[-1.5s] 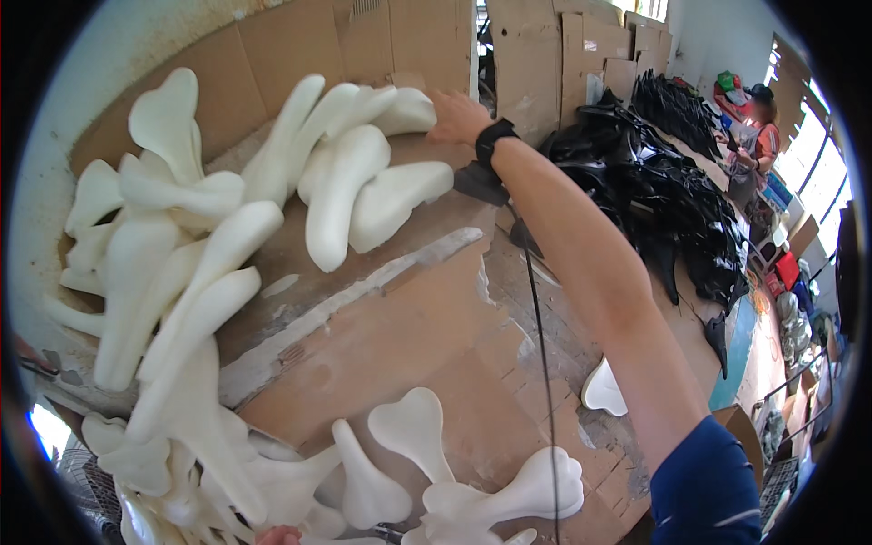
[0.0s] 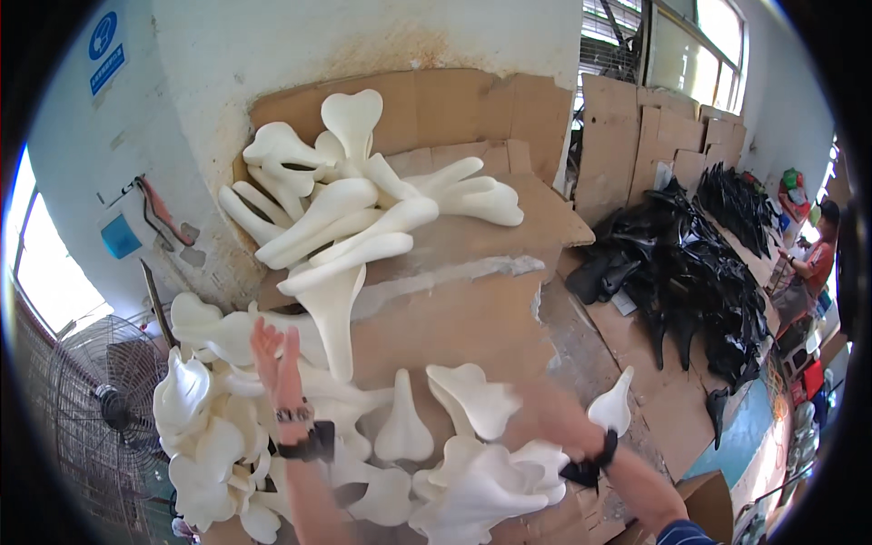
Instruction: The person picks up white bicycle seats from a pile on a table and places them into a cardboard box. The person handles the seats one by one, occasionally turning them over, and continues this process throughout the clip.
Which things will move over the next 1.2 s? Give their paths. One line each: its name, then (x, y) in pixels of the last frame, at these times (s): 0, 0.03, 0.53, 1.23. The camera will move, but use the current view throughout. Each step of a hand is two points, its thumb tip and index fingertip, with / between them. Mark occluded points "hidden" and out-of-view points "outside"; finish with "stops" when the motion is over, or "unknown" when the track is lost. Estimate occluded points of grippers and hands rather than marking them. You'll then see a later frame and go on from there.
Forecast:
bunch of white foam bicycle seats: (361, 234) (361, 234) (371, 237) (398, 303)
left hand: (292, 341)/(266, 329) (288, 323)/(258, 314) (268, 242)/(291, 248) (335, 360)/(319, 339)
right hand: (512, 433)/(512, 396) (513, 398)/(516, 359) (472, 221)/(452, 171) (516, 310)/(500, 264)

